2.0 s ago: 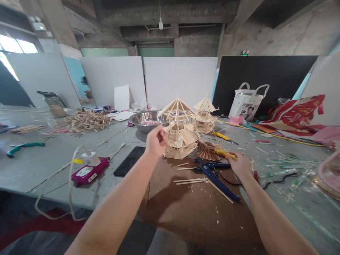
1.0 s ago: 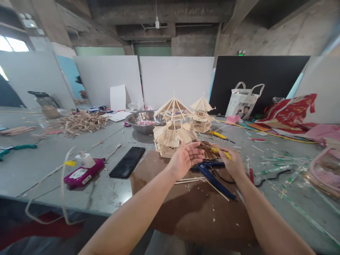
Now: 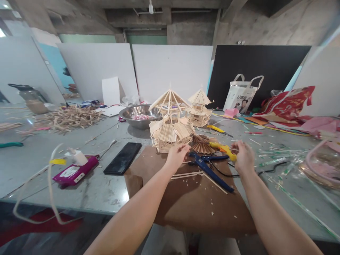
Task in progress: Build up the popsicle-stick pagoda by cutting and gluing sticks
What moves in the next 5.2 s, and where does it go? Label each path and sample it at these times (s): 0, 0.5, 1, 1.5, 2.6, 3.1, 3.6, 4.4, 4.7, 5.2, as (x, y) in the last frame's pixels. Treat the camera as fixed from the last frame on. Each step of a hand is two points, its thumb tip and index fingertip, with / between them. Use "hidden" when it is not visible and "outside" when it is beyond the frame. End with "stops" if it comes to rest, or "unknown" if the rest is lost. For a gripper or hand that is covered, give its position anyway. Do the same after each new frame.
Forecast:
thin wooden stick: (187, 174) (194, 173) (180, 141) hidden (157, 117) (157, 115) stops
left hand: (190, 147)/(192, 151) (196, 176)/(192, 174) (185, 144)/(186, 146) unknown
right hand: (238, 141)/(235, 146) (241, 140)/(240, 142) (225, 144)/(225, 145) (222, 146)/(222, 147) stops

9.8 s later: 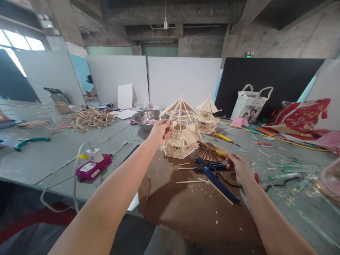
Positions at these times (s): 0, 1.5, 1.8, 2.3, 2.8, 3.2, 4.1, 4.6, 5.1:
thin wooden stick: (171, 120) (198, 140) (202, 143) (211, 149) (214, 154) (214, 153) (216, 153) (216, 154) (214, 151)
blue-handled cutters: (214, 178) (218, 156) (218, 158) (216, 160) (213, 164) stops
left hand: (171, 122)/(172, 122) (193, 150)/(194, 153) (196, 154)/(197, 156) (201, 160)/(202, 163) (203, 164)/(204, 165) (204, 164)/(204, 166) (204, 164)/(204, 167) (206, 163)/(206, 167) (206, 164)/(202, 170)
right hand: (227, 154)/(227, 156) (220, 165)/(220, 149) (221, 165)/(217, 152) (220, 168)/(214, 156) (216, 170)/(211, 159) (214, 170)/(210, 161) (213, 172)/(210, 162) (213, 170)/(211, 163) (214, 171)/(212, 166)

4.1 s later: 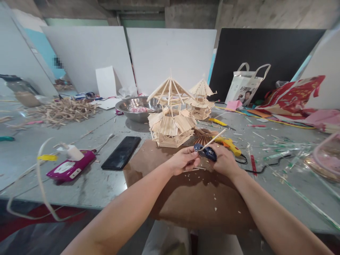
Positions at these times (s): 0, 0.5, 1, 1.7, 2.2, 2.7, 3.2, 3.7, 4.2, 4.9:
left hand: (199, 153)/(200, 156) (202, 152)/(201, 156) (202, 152)/(197, 159) (200, 153)/(197, 161) (200, 154)/(199, 162) (197, 154)/(197, 157) (198, 154)/(199, 160) (200, 156)/(197, 165) (200, 157)/(196, 166) (200, 156)/(198, 164)

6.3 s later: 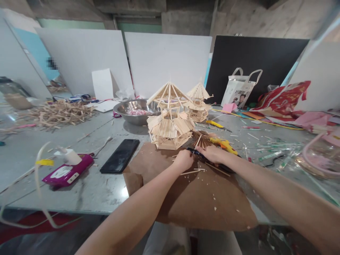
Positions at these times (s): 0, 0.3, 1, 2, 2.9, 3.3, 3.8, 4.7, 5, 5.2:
thin wooden stick: (197, 144) (197, 144) (189, 155) hidden (198, 139) (195, 139) (195, 140) (197, 142) (196, 140) (196, 139)
blue-handled cutters: (207, 159) (206, 157) (208, 153) (204, 162) (208, 166) stops
yellow hot glue gun: (224, 145) (224, 145) (224, 145) (224, 145) (225, 133) (229, 129) (230, 132) (227, 126) (202, 110) (181, 98)
left hand: (193, 155)/(193, 161) (193, 155)/(193, 161) (191, 157)/(187, 162) (200, 148)/(197, 148) (198, 143)/(199, 141) (198, 148)/(198, 147) (196, 148)/(196, 147) (194, 150)/(195, 148) stops
right hand: (196, 146)/(205, 159) (196, 147)/(203, 156) (202, 143)/(208, 154) (196, 164)/(200, 155) (231, 142)/(231, 138) (230, 142)/(232, 137) (224, 143)/(223, 141) (220, 132)/(219, 133) unknown

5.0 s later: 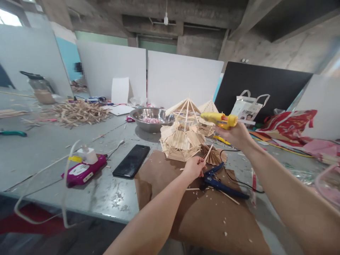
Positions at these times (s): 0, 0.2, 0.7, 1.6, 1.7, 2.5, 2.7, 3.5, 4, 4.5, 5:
yellow hot glue gun: (221, 127) (205, 114) (195, 112) (196, 112) (196, 112) (199, 114) (206, 116) (228, 160) (228, 161) (230, 159) (231, 159)

